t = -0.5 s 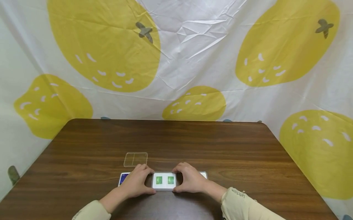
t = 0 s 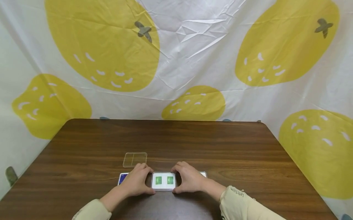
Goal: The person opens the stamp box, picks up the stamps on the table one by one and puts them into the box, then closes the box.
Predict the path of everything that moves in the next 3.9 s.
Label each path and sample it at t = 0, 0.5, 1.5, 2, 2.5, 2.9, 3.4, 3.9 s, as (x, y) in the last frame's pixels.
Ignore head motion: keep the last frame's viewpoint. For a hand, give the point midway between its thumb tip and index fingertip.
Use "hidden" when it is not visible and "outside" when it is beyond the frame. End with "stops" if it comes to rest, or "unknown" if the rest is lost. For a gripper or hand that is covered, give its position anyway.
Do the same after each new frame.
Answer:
clear plastic box lid: (135, 159) (135, 159) (135, 162) (137, 164) (131, 179) stops
left hand: (158, 178) (138, 174) (127, 179) stops
right hand: (174, 176) (162, 161) (147, 160) (150, 163) (145, 176) stops

